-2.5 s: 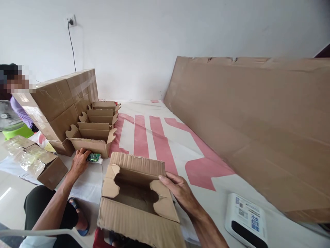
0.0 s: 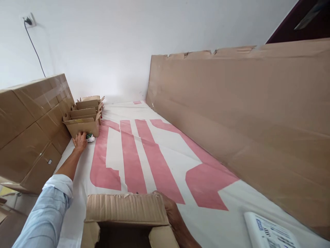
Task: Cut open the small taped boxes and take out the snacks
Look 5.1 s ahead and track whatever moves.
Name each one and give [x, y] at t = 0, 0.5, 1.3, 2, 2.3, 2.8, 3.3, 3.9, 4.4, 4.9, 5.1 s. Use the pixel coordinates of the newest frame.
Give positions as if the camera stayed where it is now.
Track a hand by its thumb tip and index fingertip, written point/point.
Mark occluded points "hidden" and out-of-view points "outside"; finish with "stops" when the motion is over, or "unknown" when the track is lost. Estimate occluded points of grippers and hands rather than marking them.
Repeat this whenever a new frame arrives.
empty open cardboard box: hidden hidden outside [76, 159] [77, 141] [83, 130] [79, 132] [69, 152] stops
green and white snack packet: [89, 138] [84, 137] [90, 155] hidden hidden hidden hidden hidden hidden hidden hidden
open cardboard box with raised flaps: [82, 125] [83, 118] stops
green utility knife: hidden hidden hidden [161, 230] [160, 226] [159, 222] [159, 219] [151, 192] stops
left hand: [85, 140]/[87, 135] [89, 142]/[90, 140] outside/[113, 225] [63, 186]/[66, 185] [68, 156]/[71, 153] [73, 140]/[74, 138] [81, 146]/[79, 136] [91, 229]/[98, 231] outside outside outside/[11, 244]

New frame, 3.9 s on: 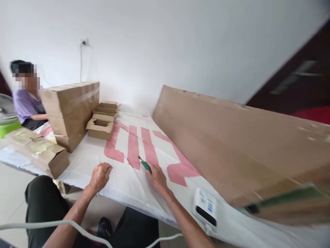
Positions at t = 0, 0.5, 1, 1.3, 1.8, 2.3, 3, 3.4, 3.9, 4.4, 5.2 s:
green utility knife: [146, 165] [144, 170] [144, 168] [144, 169] [143, 168] [143, 167] [144, 166] [143, 165] [149, 173] stops
small cardboard box with yellowish tape: [49, 157] [49, 157] [48, 159] [55, 160] [52, 162] [72, 162] [97, 162] [104, 164] [105, 164] [110, 171] [109, 171]
left hand: [109, 168]/[112, 171] [66, 172]/[69, 176] [57, 169]/[52, 159] [69, 170]/[67, 161] [54, 159]/[48, 154] unknown
right hand: [148, 171]/[144, 167] [148, 173]/[147, 170] [147, 172]/[146, 169] [147, 172]/[147, 169] [147, 171]/[146, 168] [147, 170]/[146, 167] [147, 170]/[146, 168] [147, 170]/[146, 168] [122, 174]/[119, 165] [127, 181]/[126, 175] [127, 182]/[125, 177]

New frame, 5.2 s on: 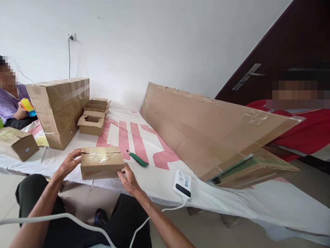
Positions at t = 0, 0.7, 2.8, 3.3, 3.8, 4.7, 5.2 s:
green utility knife: [138, 159] [138, 159] [138, 159] [138, 159] [138, 159] [133, 149] [107, 157]
left hand: [87, 156]/[89, 154] [85, 159]/[87, 158] [86, 162]/[89, 158] [85, 161]/[89, 159] [85, 161]/[89, 158] [85, 165]/[88, 160] [83, 169]/[88, 160]
right hand: [119, 172]/[117, 167] [127, 162]/[124, 157] unknown

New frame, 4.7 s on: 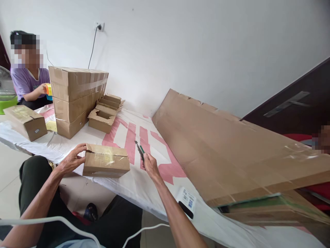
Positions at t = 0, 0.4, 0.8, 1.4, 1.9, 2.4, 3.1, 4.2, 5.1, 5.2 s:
green utility knife: [141, 152] [116, 155] [110, 154] [104, 154] [100, 153] [118, 152] [144, 166] [156, 170] stops
small cardboard box with yellowish tape: [106, 161] [105, 163] [104, 163] [104, 163] [104, 163] [105, 161] [106, 159] [106, 161] [102, 155] [103, 156]
left hand: [90, 157]/[93, 152] [88, 161]/[93, 153] [86, 162]/[93, 153] [85, 162]/[93, 154] [86, 162]/[94, 153] [86, 161]/[92, 151] [90, 157]/[92, 142] [91, 163]/[95, 140] unknown
right hand: [144, 152]/[140, 159] [117, 158]/[112, 156] [113, 157]/[110, 157] [110, 154]/[107, 155] [107, 153]/[106, 155] [124, 152]/[126, 156] [148, 170]/[145, 166] [112, 158]/[116, 141] [109, 155]/[114, 138] [110, 155]/[113, 140]

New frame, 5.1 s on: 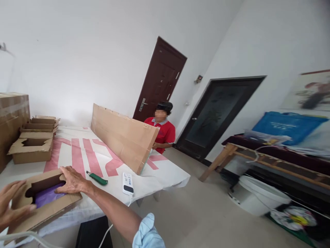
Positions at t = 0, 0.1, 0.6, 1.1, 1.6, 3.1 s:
small cardboard box with yellowish tape: [45, 200] [46, 201] [51, 201] [54, 201] [48, 202] [47, 200]
purple snack pack: [48, 196] [48, 196] [48, 196] [48, 196] [48, 196] [42, 199]
right hand: [54, 195]/[57, 170] [56, 193]/[56, 173] [74, 176]/[68, 170] [78, 178]/[77, 172] [69, 180]/[67, 184] [51, 196]/[60, 184]

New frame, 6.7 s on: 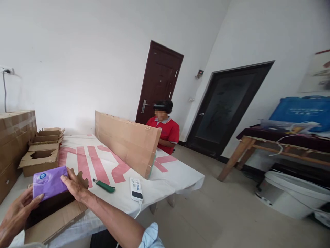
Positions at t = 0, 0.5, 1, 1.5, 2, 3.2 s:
left hand: [46, 191]/[47, 184] [48, 188]/[48, 183] [50, 192]/[50, 182] [50, 198]/[51, 183] [49, 196]/[51, 184] [49, 189]/[50, 181]

